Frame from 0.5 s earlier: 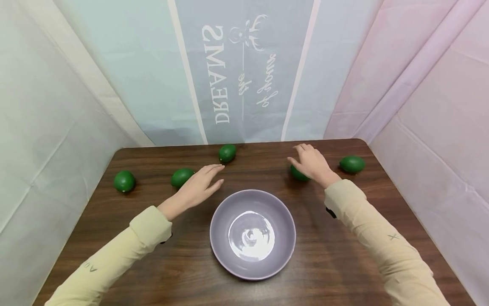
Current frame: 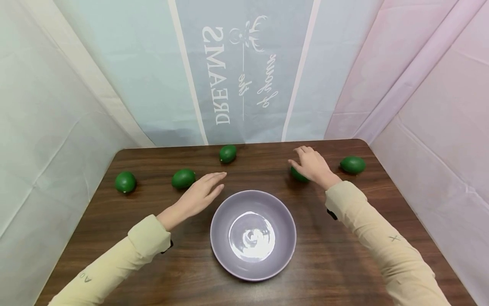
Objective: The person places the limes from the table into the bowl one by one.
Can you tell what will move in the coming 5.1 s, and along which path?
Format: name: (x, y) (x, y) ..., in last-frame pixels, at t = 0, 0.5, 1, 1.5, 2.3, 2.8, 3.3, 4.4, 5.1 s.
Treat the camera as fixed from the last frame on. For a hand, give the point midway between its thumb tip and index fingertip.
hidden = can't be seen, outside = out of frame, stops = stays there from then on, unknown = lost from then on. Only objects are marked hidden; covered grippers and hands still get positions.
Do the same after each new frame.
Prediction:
left hand: (228, 181) (231, 193) (232, 200) (232, 204) stops

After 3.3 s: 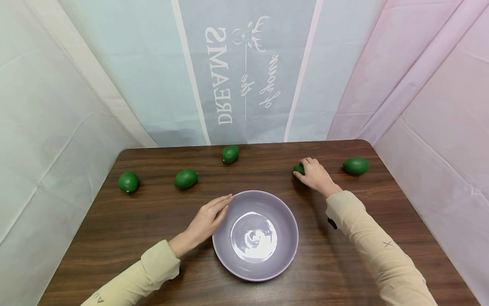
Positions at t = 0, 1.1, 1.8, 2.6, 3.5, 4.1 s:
right hand: (303, 167) (301, 168) (302, 169) (301, 170) (299, 172) (293, 175)

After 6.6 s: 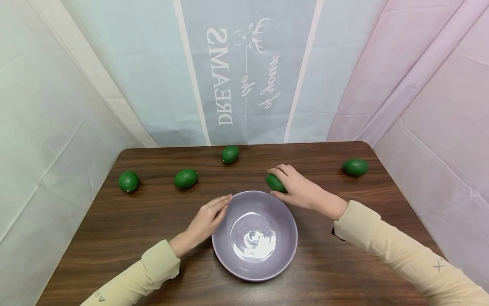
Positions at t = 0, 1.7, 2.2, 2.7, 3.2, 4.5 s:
green lime: (277, 183) (262, 202) (261, 206) (260, 210) (259, 214) (261, 222)
right hand: (273, 183) (258, 203) (257, 208) (257, 213) (257, 217) (261, 227)

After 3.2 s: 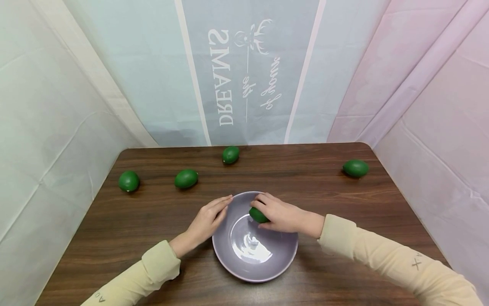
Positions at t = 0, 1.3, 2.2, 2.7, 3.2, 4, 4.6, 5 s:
right hand: (257, 218) (261, 228) (260, 222) (264, 218) (268, 214) (278, 205) (286, 201) (290, 200)

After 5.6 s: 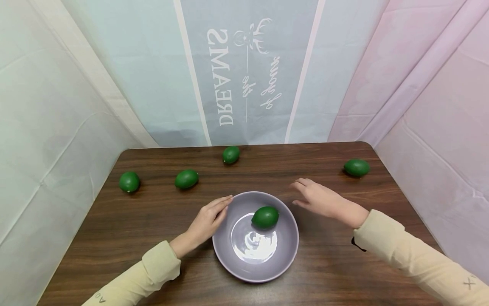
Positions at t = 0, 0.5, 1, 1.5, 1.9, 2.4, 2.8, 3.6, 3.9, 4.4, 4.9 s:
right hand: (297, 196) (301, 193) (306, 189) (310, 186) (314, 184) (317, 182) (319, 180) (326, 174) (330, 171) (337, 166) (342, 161)

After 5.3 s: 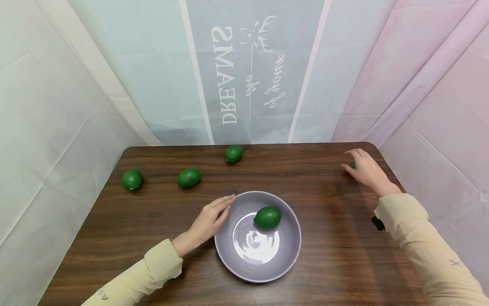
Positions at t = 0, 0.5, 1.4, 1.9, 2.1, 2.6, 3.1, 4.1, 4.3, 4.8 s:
green lime: (355, 167) (355, 167) (355, 167) (355, 167) (354, 166) (354, 165) (353, 169) (352, 169) (350, 169) (345, 167)
right hand: (351, 160) (357, 157) (362, 160) (363, 161) (362, 162) (362, 163) (359, 167) (358, 168) (356, 168) (350, 166)

